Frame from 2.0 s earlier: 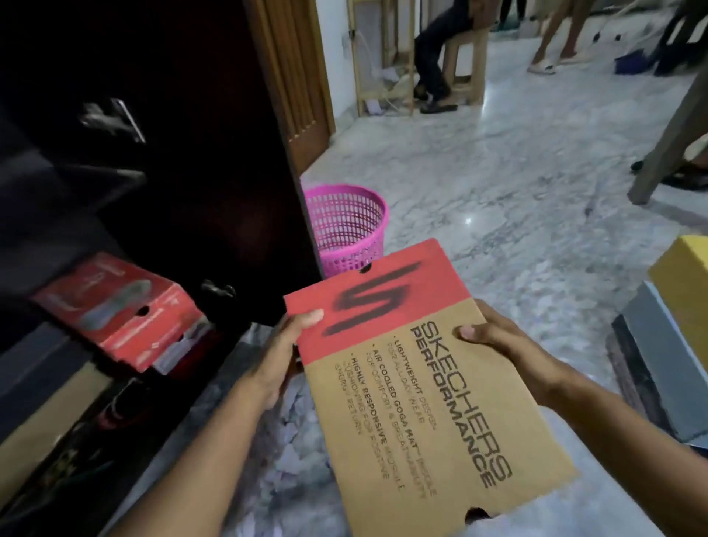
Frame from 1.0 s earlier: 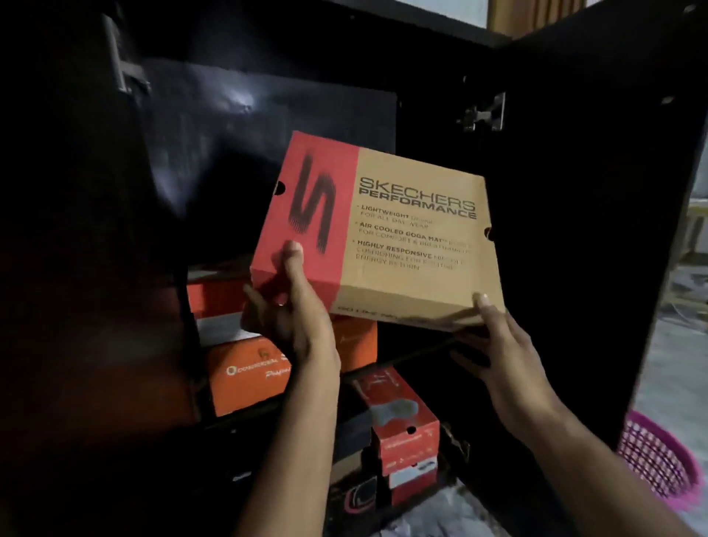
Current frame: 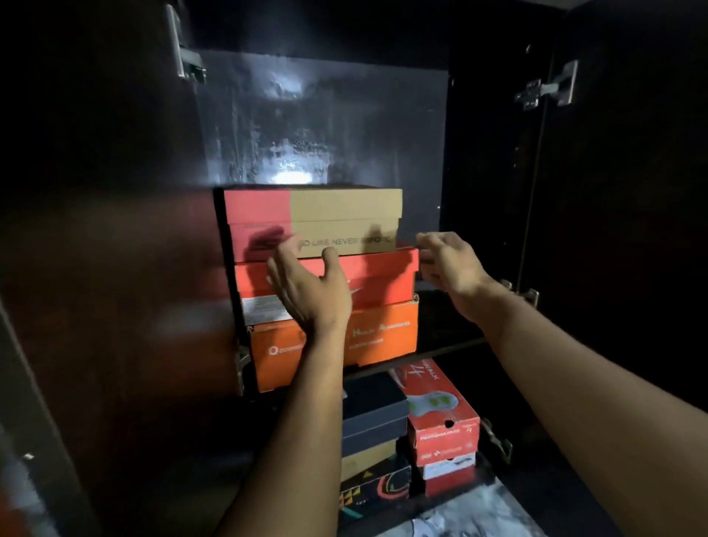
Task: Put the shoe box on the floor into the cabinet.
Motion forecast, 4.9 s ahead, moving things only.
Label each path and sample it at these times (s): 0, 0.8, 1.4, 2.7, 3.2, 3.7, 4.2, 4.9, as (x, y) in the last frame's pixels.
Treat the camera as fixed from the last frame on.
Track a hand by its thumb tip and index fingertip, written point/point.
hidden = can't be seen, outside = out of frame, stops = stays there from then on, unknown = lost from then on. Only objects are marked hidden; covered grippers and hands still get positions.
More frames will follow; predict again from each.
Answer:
yellow Lace Lynelle shoe box: hidden hidden hidden outside (540, 406) (473, 335) (441, 305) (441, 300)
left hand: (327, 249)/(309, 239) outside unknown
right hand: (418, 235)/(406, 255) outside unknown

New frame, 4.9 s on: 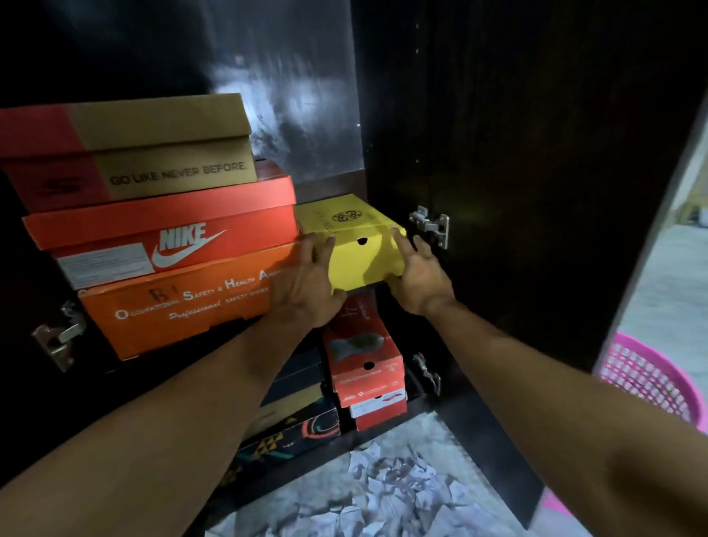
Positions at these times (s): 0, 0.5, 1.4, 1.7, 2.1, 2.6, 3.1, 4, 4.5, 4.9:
yellow Lace Lynelle shoe box: (352, 236) (362, 264) stops
light blue Veranevada shoe box: hidden hidden hidden hidden outside outside (403, 326) (375, 197) (359, 196) (359, 196)
left hand: (345, 291)/(328, 236) (556, 437)/(562, 420) unknown
right hand: (384, 275)/(395, 226) (617, 486)/(602, 461) unknown

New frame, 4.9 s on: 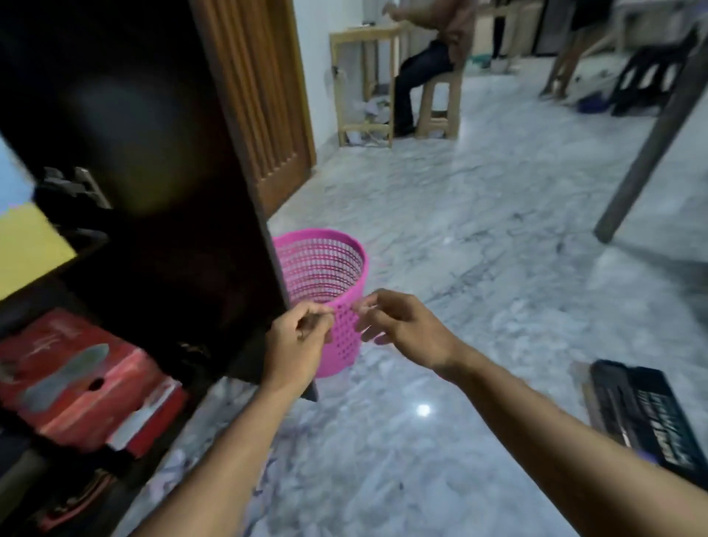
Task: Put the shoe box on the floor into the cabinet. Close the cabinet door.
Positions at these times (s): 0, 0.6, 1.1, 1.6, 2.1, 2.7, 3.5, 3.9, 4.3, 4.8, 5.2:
black Skechers GoWalk shoe box: (644, 419) (664, 439) (627, 443) (540, 425) (364, 423) outside outside outside outside outside hidden
dark wooden cabinet door: (166, 188) (166, 188) (166, 188) (166, 188) (166, 188) (166, 188) (166, 188) (166, 188) outside outside outside
left hand: (329, 320)/(334, 320) (646, 461)/(627, 452) (602, 450)/(586, 446) (493, 422)/(493, 421) (337, 383)/(333, 349) outside outside outside outside outside unknown
right hand: (368, 315)/(362, 319) outside (651, 473)/(662, 491) (589, 386)/(602, 397) (385, 336)/(387, 310) (19, 326)/(58, 239) outside outside outside unknown

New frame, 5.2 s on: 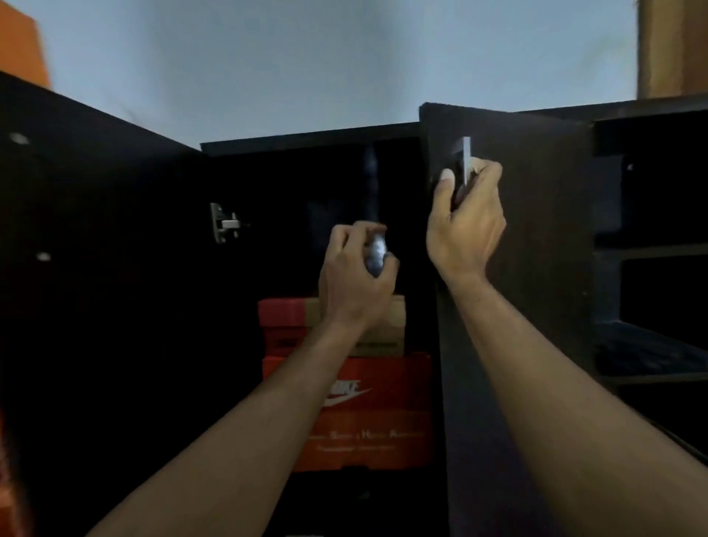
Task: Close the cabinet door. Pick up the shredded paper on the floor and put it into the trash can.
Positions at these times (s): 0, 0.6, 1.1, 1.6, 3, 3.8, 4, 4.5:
dark wooden cabinet door: (514, 321) (483, 293) (503, 293) (497, 307) outside stops
dark wooden cabinet door: (105, 310) (122, 359) (246, 300) (303, 309) outside stops
left hand: (391, 253)/(383, 230) (83, 156)/outside (217, 125)/(177, 107) (349, 175)/(363, 181) (370, 480)/(371, 470) outside outside outside
right hand: (456, 172)/(464, 177) (414, 187)/(433, 181) (408, 198)/(419, 196) (424, 199)/(419, 198) (437, 501)/(432, 492) outside outside outside

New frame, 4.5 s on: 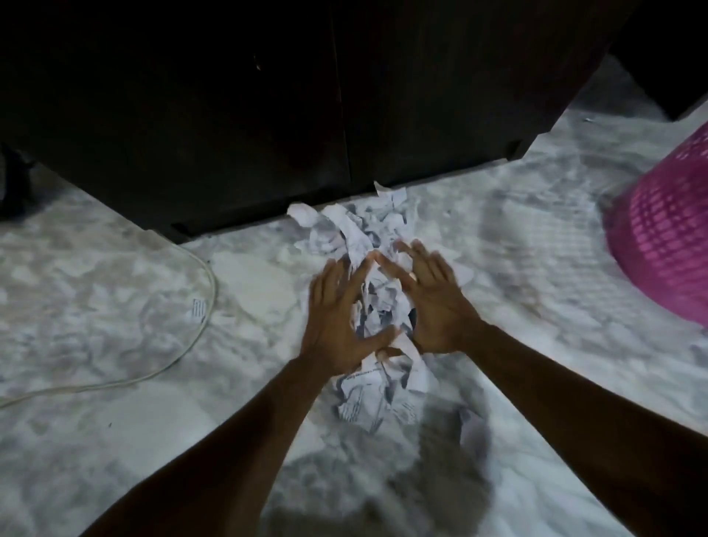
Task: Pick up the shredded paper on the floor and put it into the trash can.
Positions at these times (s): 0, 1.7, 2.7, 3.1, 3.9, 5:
shredded white paper: (378, 299) outside (414, 306) (396, 344) (345, 306) (358, 263)
left hand: (397, 326)/(364, 257) outside (424, 428)/(391, 364) (400, 379)/(382, 325) (183, 315)/(193, 311) (339, 249)/(323, 220)
right hand: (377, 339)/(384, 250) outside (616, 392)/(646, 367) (400, 399)/(418, 336) (336, 334)/(346, 287) (352, 229)/(361, 194)

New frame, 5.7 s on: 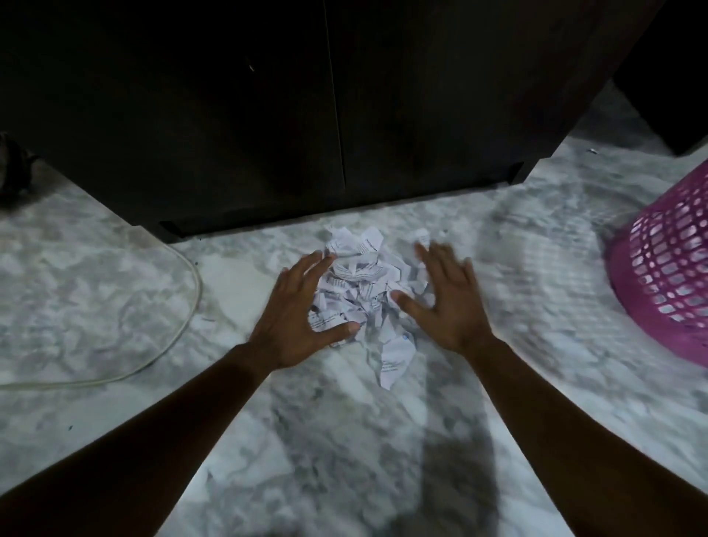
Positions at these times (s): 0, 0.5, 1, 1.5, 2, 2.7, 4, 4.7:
shredded white paper: (365, 290) (359, 294) (353, 293) (357, 287) (398, 284) (386, 340) (413, 315) (396, 373)
left hand: (355, 323)/(330, 257) (345, 331)/(342, 238) (352, 338)/(351, 237) (359, 286)/(362, 281) (393, 284)/(396, 281) (384, 343)/(381, 313) (410, 323)/(402, 311) (385, 370)/(384, 367)
right hand: (397, 293)/(420, 243) (387, 388)/(383, 265) (356, 352)/(341, 247) (356, 287)/(350, 280) (396, 283)/(396, 280) (384, 335)/(379, 325) (411, 315)/(412, 305) (402, 356)/(396, 356)

